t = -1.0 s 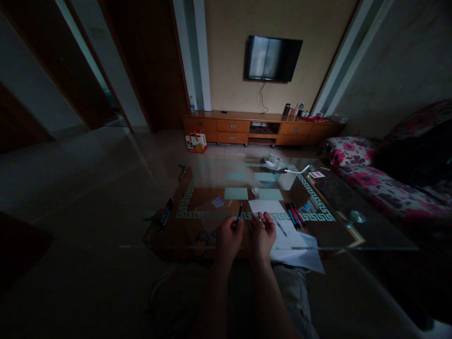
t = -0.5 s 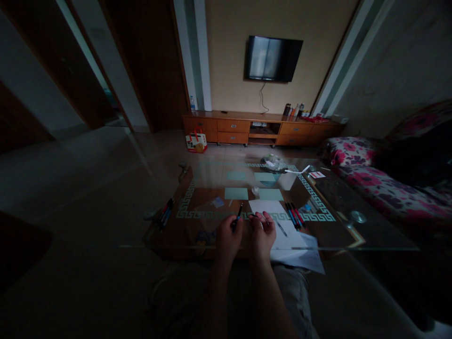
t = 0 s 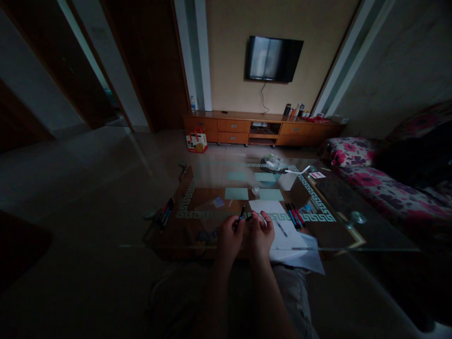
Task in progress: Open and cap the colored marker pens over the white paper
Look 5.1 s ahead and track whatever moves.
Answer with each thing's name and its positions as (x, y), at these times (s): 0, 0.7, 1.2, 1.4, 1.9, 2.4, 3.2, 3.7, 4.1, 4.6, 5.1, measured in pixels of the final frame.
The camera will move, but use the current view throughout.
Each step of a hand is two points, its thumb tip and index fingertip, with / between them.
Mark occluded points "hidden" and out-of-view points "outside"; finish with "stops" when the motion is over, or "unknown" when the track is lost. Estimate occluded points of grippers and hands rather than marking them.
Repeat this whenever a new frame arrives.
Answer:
right hand: (257, 216)/(262, 213) (254, 216)/(261, 213) (249, 217)/(255, 212) (248, 217)/(255, 212) (252, 216)/(256, 212) (251, 216)/(256, 212) (251, 216)/(256, 213) (251, 216)/(251, 213) (251, 216)/(247, 216) (251, 215)/(248, 219) (250, 215)/(249, 222)

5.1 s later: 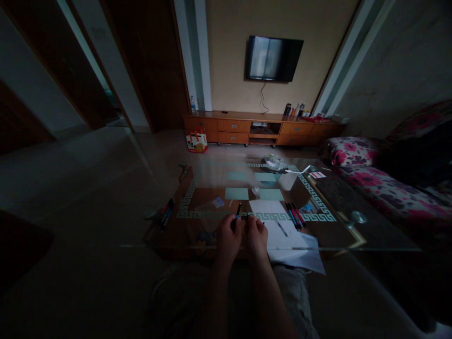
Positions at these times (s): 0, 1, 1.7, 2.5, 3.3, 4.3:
black pen cap: (244, 217) (243, 217) (243, 217) (243, 217) (243, 217) (258, 213)
right hand: (250, 215)/(249, 222) (249, 215)/(247, 219) (249, 215)/(246, 218) (248, 215)/(246, 217) (249, 215)/(246, 216) (260, 215)/(263, 211)

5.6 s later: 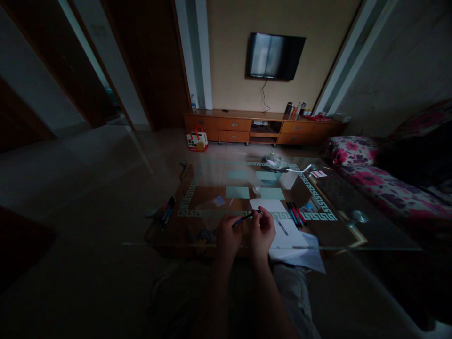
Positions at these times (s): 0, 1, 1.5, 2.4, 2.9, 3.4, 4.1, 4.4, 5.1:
right hand: (258, 214)/(261, 208) (245, 215)/(245, 215) (255, 214)/(252, 212) stops

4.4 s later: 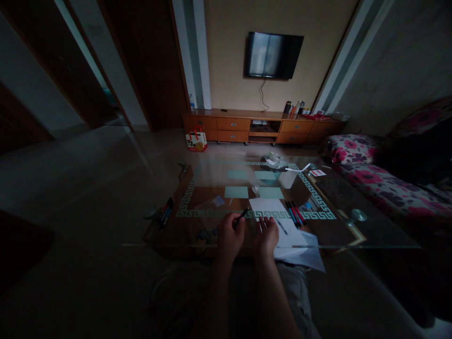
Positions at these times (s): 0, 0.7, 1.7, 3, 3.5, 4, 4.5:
right hand: (271, 219)/(271, 219) (256, 217)/(262, 215) (257, 213)/(259, 211) (252, 213)/(256, 210) stops

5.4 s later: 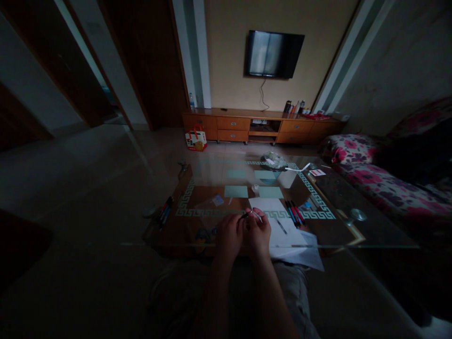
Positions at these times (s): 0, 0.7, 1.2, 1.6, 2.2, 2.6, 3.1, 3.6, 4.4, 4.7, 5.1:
dark pen with blue band: (244, 216) (242, 216) (242, 216) (242, 216) (242, 217) (241, 219) (242, 220) (252, 223) (251, 219) (264, 207) (286, 210)
left hand: (242, 220)/(246, 217) (240, 221)/(244, 217) (242, 219)/(245, 216) (243, 220)/(246, 215) (242, 220)/(246, 216) (242, 222)/(245, 219) (245, 223)/(244, 220) (245, 235)/(251, 227) (250, 239)/(251, 230) (254, 246)/(251, 223) (247, 241)/(247, 231)
right hand: (252, 213)/(255, 210) (256, 212)/(253, 210) (251, 213)/(247, 210) (252, 213)/(249, 210) (252, 213)/(249, 211) (251, 212)/(249, 213) (251, 212)/(248, 214) (268, 212)/(265, 213) (248, 225)/(251, 219) (265, 217)/(267, 211) (291, 222)/(289, 216)

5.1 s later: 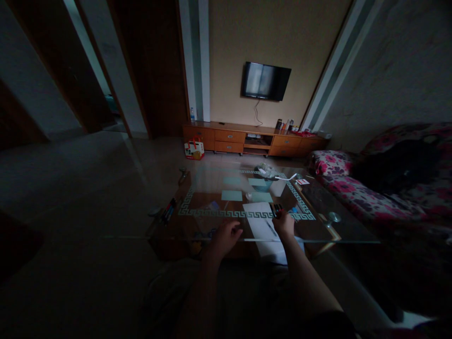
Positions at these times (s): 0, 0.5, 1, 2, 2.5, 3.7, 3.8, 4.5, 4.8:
blue and black pen: hidden hidden hidden (169, 215) (170, 213) (231, 207) (231, 206) (225, 202) (225, 203)
left hand: (241, 231)/(241, 224) (241, 231)/(241, 225) (237, 227)/(239, 224) (192, 223)/(181, 221) (192, 222)/(185, 221) (217, 208)/(213, 205) (218, 207)/(214, 204) (229, 206)/(228, 203) (228, 205)/(228, 203)
right hand: (277, 220)/(276, 215) (277, 217)/(276, 215) (277, 216)/(276, 214) (265, 210)/(264, 209) (264, 209)/(262, 209) (251, 203)/(246, 203) (250, 203)/(246, 204) (242, 205)/(239, 213) (242, 204)/(238, 215)

